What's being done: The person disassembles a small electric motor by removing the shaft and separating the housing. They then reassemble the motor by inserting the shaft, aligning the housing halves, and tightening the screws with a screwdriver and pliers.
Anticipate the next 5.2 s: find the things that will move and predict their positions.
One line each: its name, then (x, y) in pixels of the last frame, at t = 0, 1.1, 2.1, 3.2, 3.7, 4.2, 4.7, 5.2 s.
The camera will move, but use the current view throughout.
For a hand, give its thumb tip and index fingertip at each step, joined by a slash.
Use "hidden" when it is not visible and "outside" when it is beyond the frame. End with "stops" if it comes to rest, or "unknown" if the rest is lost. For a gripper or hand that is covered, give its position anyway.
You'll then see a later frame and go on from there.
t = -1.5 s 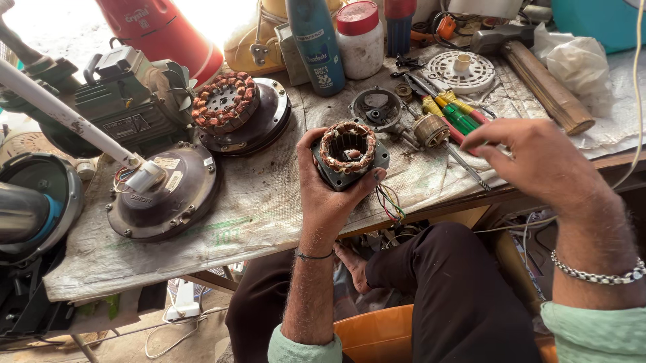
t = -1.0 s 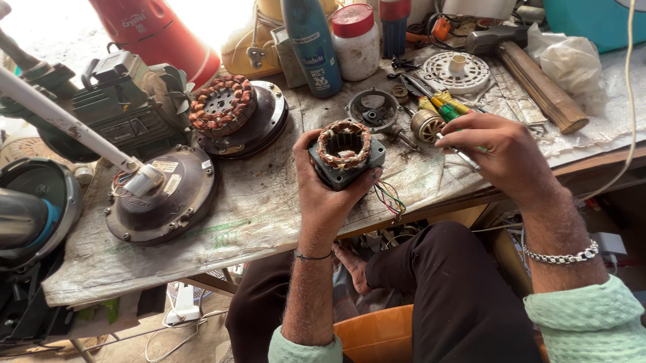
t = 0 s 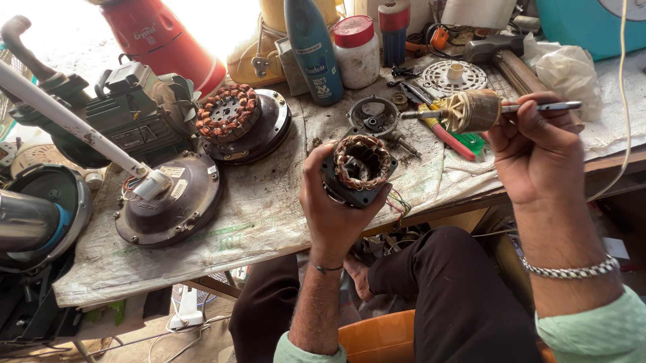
square motor stator with copper windings: (359, 172) (364, 176) (370, 176) (376, 177) (378, 176) (357, 162) (344, 160) (338, 166)
rotor with steel shaft: (487, 110) (418, 188) (403, 187) (401, 182) (396, 174) (358, 137) (339, 137) (333, 144)
left hand: (390, 186)/(332, 146) (397, 188)/(342, 166) (404, 196)/(354, 170) (410, 198)/(362, 163) (410, 197)/(366, 152) (389, 180)/(334, 132) (374, 176)/(324, 137) (371, 181)/(316, 143)
right hand: (534, 105)/(530, 109) (449, 202)/(465, 192) (425, 201)/(437, 190) (425, 192)/(428, 184) (459, 186)/(460, 157) (349, 94)/(351, 94) (312, 68)/(312, 76) (306, 82)/(307, 92)

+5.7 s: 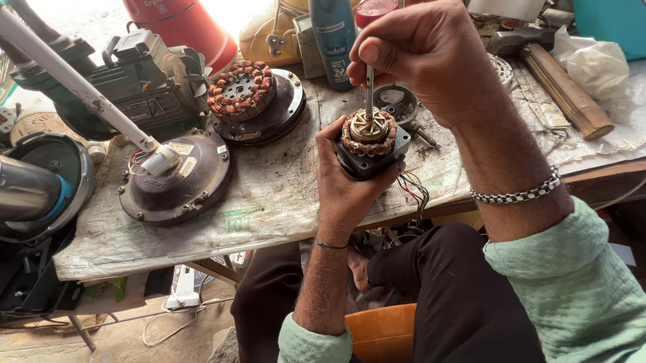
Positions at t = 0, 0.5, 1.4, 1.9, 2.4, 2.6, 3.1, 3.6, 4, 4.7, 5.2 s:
square motor stator with copper windings: (369, 147) (371, 149) (371, 151) (373, 150) (370, 151) (367, 152) (365, 152) (365, 151) (374, 158) (382, 169) (383, 173)
rotor with steel shaft: (368, 123) (372, 123) (368, 116) (371, 125) (368, 123) (365, 122) (363, 129) (363, 128) (381, 149) (389, 180) (393, 193)
left hand: (403, 166)/(350, 121) (405, 168)/(350, 121) (406, 163)/(357, 113) (407, 163)/(359, 117) (403, 164)/(352, 116) (405, 166)/(350, 113) (402, 160)/(346, 117) (403, 160)/(347, 118) (409, 170)/(348, 133) (415, 187)/(348, 155) (415, 194)/(354, 165)
right hand: (361, 47)/(356, 52) (365, 50)/(361, 65) (365, 117)/(353, 111) (379, 125)/(361, 109) (376, 123)/(358, 105) (373, 117)/(347, 105) (343, 101)/(339, 123) (345, 100)/(337, 124) (436, 99)/(347, 117) (435, 135)/(371, 120) (410, 188)/(376, 126)

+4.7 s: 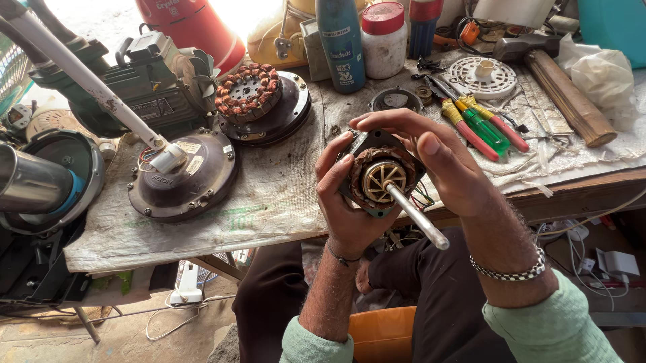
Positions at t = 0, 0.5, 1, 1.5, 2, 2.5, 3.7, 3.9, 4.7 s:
square motor stator with copper windings: (380, 171) (380, 176) (384, 180) (386, 182) (379, 166) (362, 158) (369, 151) (375, 148) (371, 152)
rotor with steel shaft: (387, 183) (389, 195) (394, 202) (399, 203) (387, 164) (364, 136) (369, 129) (376, 126) (370, 127)
left hand: (413, 190)/(347, 157) (412, 197)/(353, 167) (418, 202)/(355, 169) (418, 204)/(360, 167) (413, 185)/(355, 137) (398, 169)/(343, 126) (402, 163)/(348, 124) stops
right hand: (429, 140)/(370, 124) (405, 191)/(375, 130) (409, 207)/(378, 139) (402, 206)/(373, 138) (438, 149)/(397, 104) (355, 106)/(352, 115) (366, 31)/(386, 68) (375, 22)/(397, 68) (355, 107)/(352, 105)

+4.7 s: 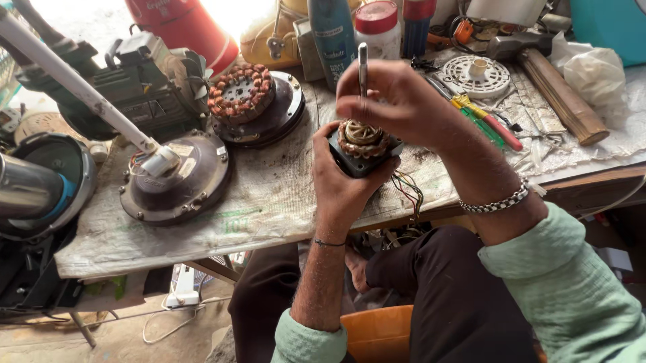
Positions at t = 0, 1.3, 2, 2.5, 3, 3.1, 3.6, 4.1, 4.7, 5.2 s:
left hand: (396, 163)/(342, 124) (398, 163)/(347, 124) (398, 161)/(347, 124) (396, 164)/(344, 125) (395, 164)/(340, 124) (395, 165)/(341, 125) (388, 155)/(348, 120) stops
right hand: (346, 109)/(345, 107) outside/(286, 0) (242, 63)/(290, 90) (311, 65)/(307, 69) (359, 90)/(347, 90) (360, 90)/(349, 87) (353, 76)/(344, 77) (351, 81)/(337, 69) (345, 85)/(335, 69) (348, 71)/(333, 62)

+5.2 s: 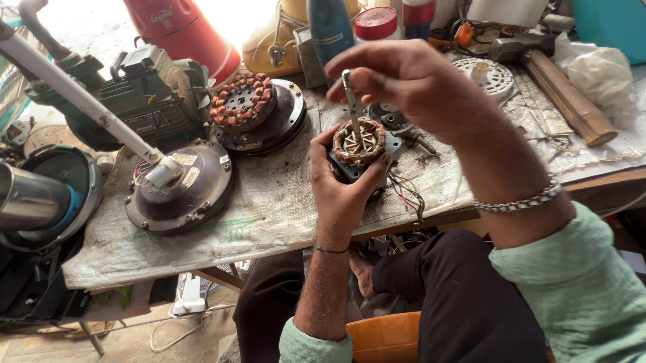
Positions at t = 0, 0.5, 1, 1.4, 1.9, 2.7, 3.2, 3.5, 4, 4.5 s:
left hand: (389, 161)/(346, 128) (393, 162)/(350, 128) (391, 162)/(347, 127) (390, 161)/(348, 128) (393, 164)/(349, 129) (383, 171)/(345, 129) (373, 178)/(344, 127) (377, 177)/(345, 127) (378, 179)/(344, 128) (387, 175)/(346, 132)
right hand: (346, 80)/(332, 71) (342, 90)/(356, 79) (346, 89)/(353, 86) (360, 142)/(359, 125) (360, 96)/(346, 89) (355, 91)/(334, 85) (352, 84)/(341, 85) (357, 84)/(345, 81) (352, 87)/(339, 87) (362, 84)/(348, 80)

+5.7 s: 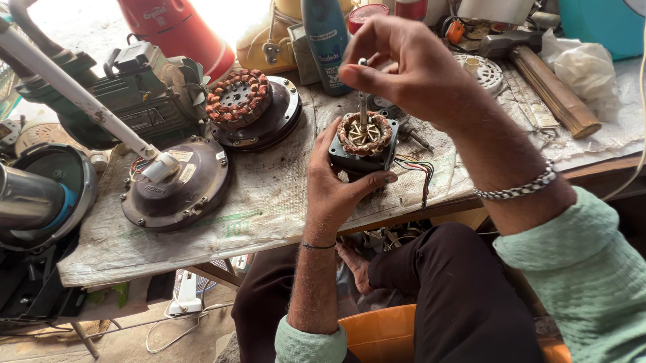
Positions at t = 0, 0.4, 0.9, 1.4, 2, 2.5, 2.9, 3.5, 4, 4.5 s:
grey metal motor end cover: (387, 107) (387, 107) (387, 107) (387, 107) (433, 80) (452, 79) (436, 87) (442, 91) (444, 83) (453, 68)
left hand: (396, 181)/(347, 118) (401, 175)/(339, 113) (390, 178)/(333, 121) (404, 188)/(337, 132) (409, 180)/(352, 124) stops
right hand: (346, 75)/(350, 63) (366, 67)/(369, 61) (385, 140)/(373, 104) (403, 138)/(417, 128) (453, 109)/(451, 99) (461, 106)/(465, 94) (456, 106)/(462, 96) (456, 102)/(471, 102) (464, 101)/(479, 98) (467, 94)/(481, 92)

